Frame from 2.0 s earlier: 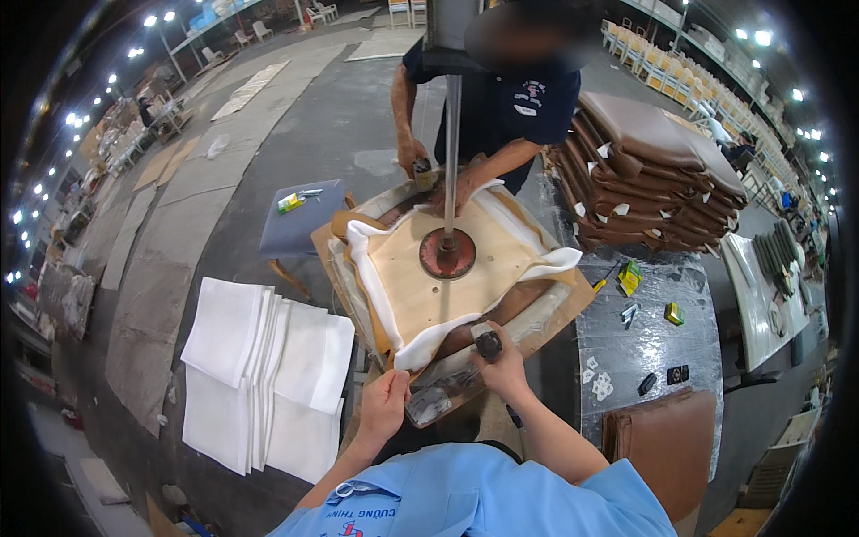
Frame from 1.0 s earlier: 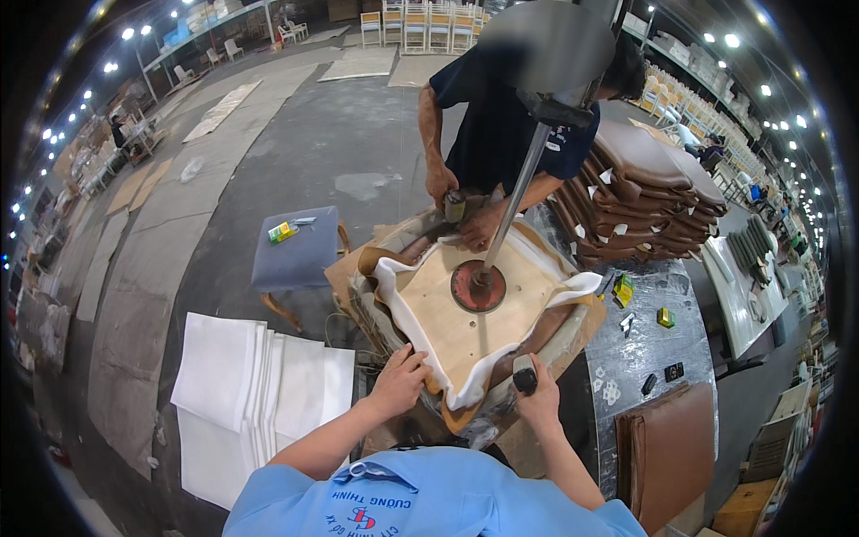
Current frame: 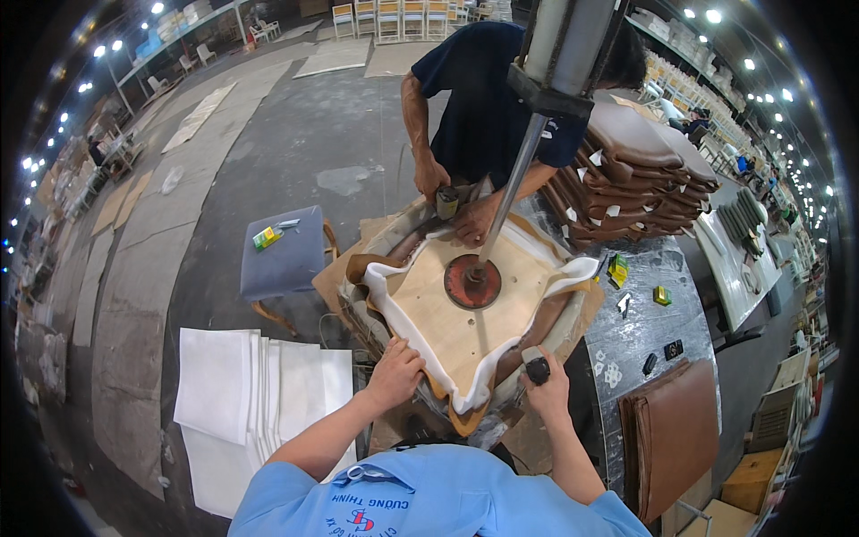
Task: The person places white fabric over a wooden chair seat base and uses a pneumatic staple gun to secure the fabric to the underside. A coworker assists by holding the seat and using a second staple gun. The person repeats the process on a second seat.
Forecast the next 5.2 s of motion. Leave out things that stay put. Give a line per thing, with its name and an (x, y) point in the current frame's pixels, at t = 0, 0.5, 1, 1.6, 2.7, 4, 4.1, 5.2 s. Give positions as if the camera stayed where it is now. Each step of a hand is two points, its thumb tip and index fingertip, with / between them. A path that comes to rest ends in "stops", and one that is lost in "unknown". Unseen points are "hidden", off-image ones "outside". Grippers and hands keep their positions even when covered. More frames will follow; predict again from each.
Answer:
grey pneumatic staple gun: (536, 367) (536, 365) (537, 364) (539, 363) (555, 389) (560, 356) (559, 354) (556, 365)
left hand: (420, 376)/(423, 364) (420, 375)/(424, 365) (418, 372)/(422, 363) (410, 363)/(414, 357) (454, 380)/(453, 379) (527, 354)/(523, 355) (528, 354)/(524, 355) (506, 350)/(499, 349)
right hand: (523, 377)/(539, 345) (523, 375)/(540, 345) (524, 375)/(540, 343) (526, 375)/(541, 343) (539, 393)/(545, 385) (549, 365)/(553, 363) (548, 363)/(552, 362) (539, 374)/(544, 359)

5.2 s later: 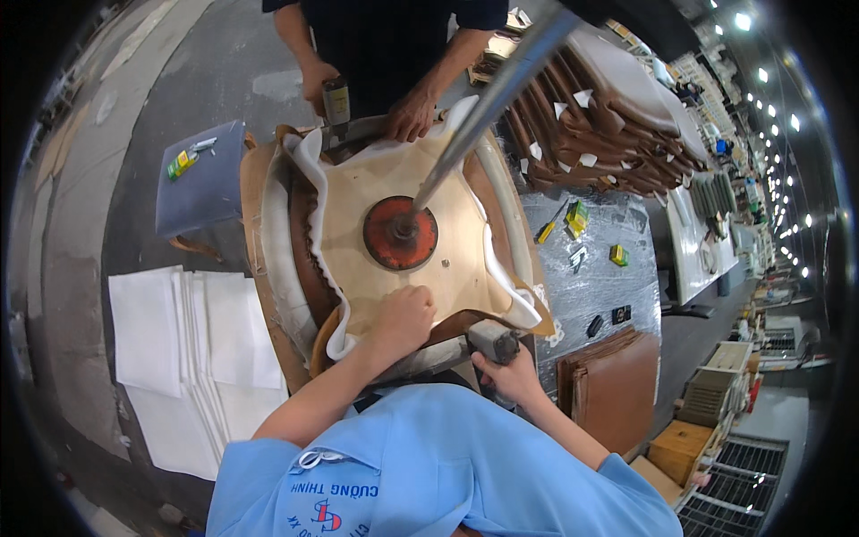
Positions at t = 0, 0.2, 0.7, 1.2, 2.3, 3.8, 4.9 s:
grey pneumatic staple gun: (493, 345) (478, 354) (481, 347) (448, 360) (479, 368) (486, 321) (479, 327)
left hand: (435, 319)/(427, 316) (399, 355)/(393, 344) (397, 355)/(388, 348) (403, 340)/(392, 342) (441, 329)/(431, 318) (453, 319)/(449, 315) (441, 327)/(436, 321)
right hand: (472, 355)/(480, 333) (459, 364)/(475, 330) (462, 359)/(477, 331) (425, 371)/(431, 368) (457, 369)/(463, 365) (467, 334)/(474, 329) (457, 339)/(467, 337)

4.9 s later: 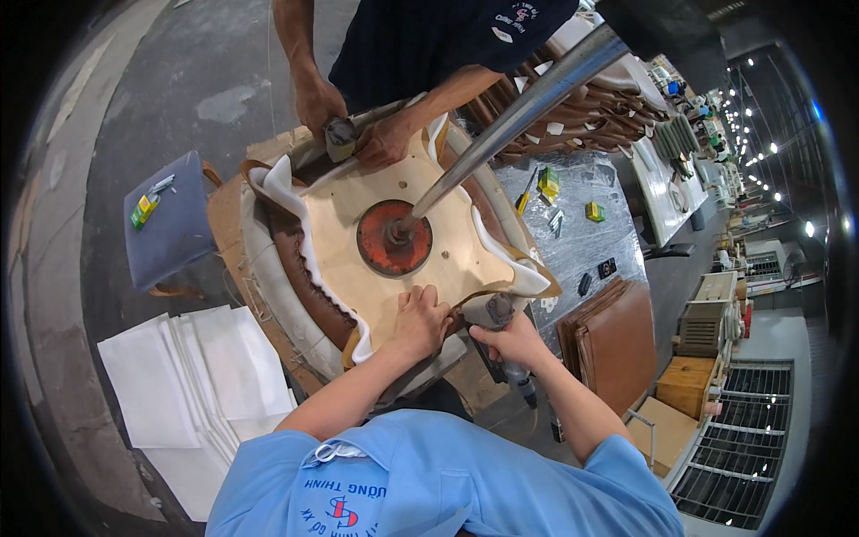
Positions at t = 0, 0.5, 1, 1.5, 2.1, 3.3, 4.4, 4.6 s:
grey pneumatic staple gun: (489, 314) (483, 312) (473, 315) (468, 321) (465, 324) (506, 364) (550, 289) (549, 290)
wooden chair seat with brown leather and white padding: (395, 252) (393, 254) (391, 253) (390, 254) (389, 254) (388, 255) (426, 238) (426, 235)
padded seat mould on swivel board: (387, 266) (387, 266) (387, 266) (387, 266) (387, 266) (387, 266) (420, 246) (417, 242)
left hand: (450, 321)/(444, 316) (442, 322)/(435, 314) (440, 324)/(434, 317) (436, 323)/(431, 316) (433, 319)/(433, 315) (430, 363)/(429, 334) (438, 370)/(441, 329) (442, 370)/(443, 329)
right hand: (470, 330)/(478, 325) (464, 326)/(471, 322) (457, 331)/(465, 329) (452, 339)/(460, 337) (446, 342)/(455, 338) (486, 372)/(490, 364) (549, 276)/(550, 274) (554, 279)/(555, 283)

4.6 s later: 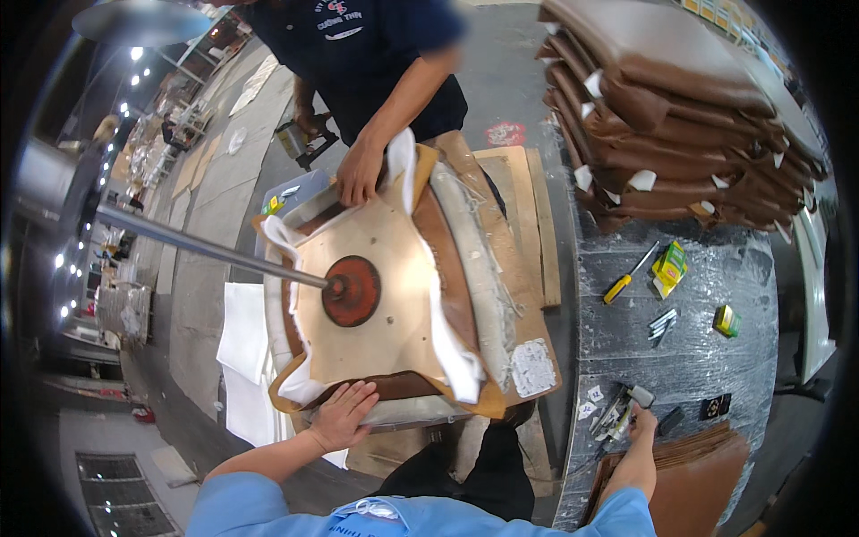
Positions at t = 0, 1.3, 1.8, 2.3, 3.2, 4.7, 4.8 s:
wooden chair seat with brown leather and white padding: (372, 298) (342, 309) (335, 315) (339, 306) stops
padded seat mould on swivel board: (403, 302) (387, 300) (391, 304) (377, 318) (392, 303) stops
brown leather sheet with tan backing: (691, 483) (691, 483) (691, 483) (691, 483) (691, 483) (663, 504) (661, 506)
left hand: (371, 427)/(379, 393) (374, 407)/(372, 390) (372, 407)/(370, 392) (375, 420)/(377, 408) (390, 426)/(385, 401) (390, 402)/(377, 377) (400, 407)/(387, 380)
right hand: (634, 400)/(635, 404) (540, 323)/(560, 318) (542, 323)/(562, 315) (573, 383)/(582, 377) (522, 494)/(523, 492) (662, 477)/(664, 478) (663, 481)/(665, 484)

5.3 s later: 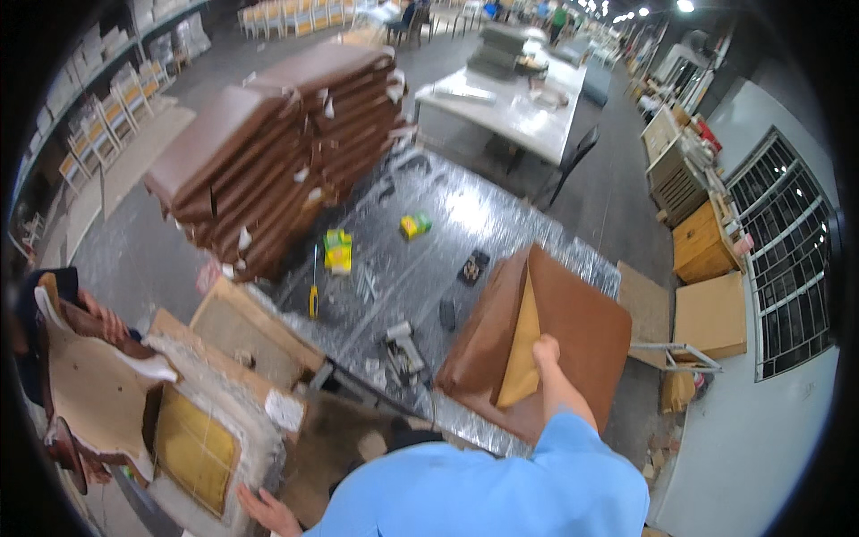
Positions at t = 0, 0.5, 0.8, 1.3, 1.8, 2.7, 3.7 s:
padded seat mould on swivel board: (201, 443) (201, 443) (197, 441) (205, 461) (206, 469) (203, 474) (188, 464)
brown leather sheet with tan backing: (564, 336) (588, 362) (578, 388) (515, 406) (490, 402) (506, 399) (456, 428)
left hand: (255, 483)/(232, 477) (266, 458)/(253, 446) (283, 466)/(265, 452) (288, 479)/(269, 464) (282, 475)/(268, 465) (283, 470)/(264, 459) (281, 488)/(258, 476)
right hand: (534, 343)/(533, 339) (559, 337)/(560, 338) (542, 359)/(544, 358) (511, 402)/(512, 407) (501, 399)/(506, 406) (505, 401)/(509, 408) (522, 338)/(527, 345)

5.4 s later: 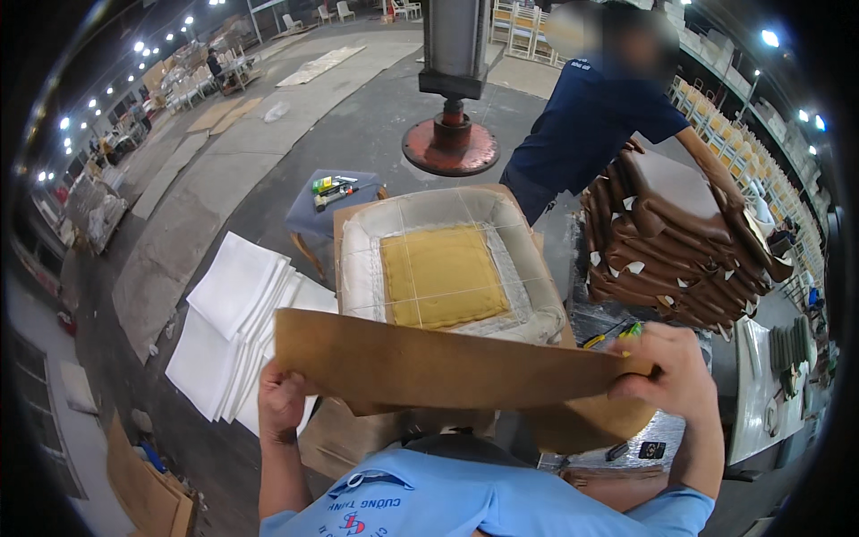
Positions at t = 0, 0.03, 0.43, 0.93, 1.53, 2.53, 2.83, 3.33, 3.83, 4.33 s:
brown leather sheet with tan backing: (463, 373) (453, 371) (423, 333) (437, 285) (441, 281) (442, 287) (443, 285) (434, 282) (419, 277) (409, 267)
left hand: (313, 380)/(318, 358) (304, 373)/(308, 351) (286, 300)/(288, 291) (330, 231)/(336, 228) (334, 211)/(333, 210) (346, 350)/(347, 345) (345, 347)/(345, 343) (344, 342)/(345, 345) (344, 350)/(345, 351) (264, 375)/(268, 379)
right hand: (617, 383)/(618, 358) (609, 376)/(611, 350) (608, 266)/(610, 259) (534, 175)/(532, 175) (511, 165)/(517, 152) (559, 313)/(563, 319) (559, 316)/(561, 322) (564, 316)/(568, 317) (398, 347)/(398, 338) (395, 355)/(398, 344)

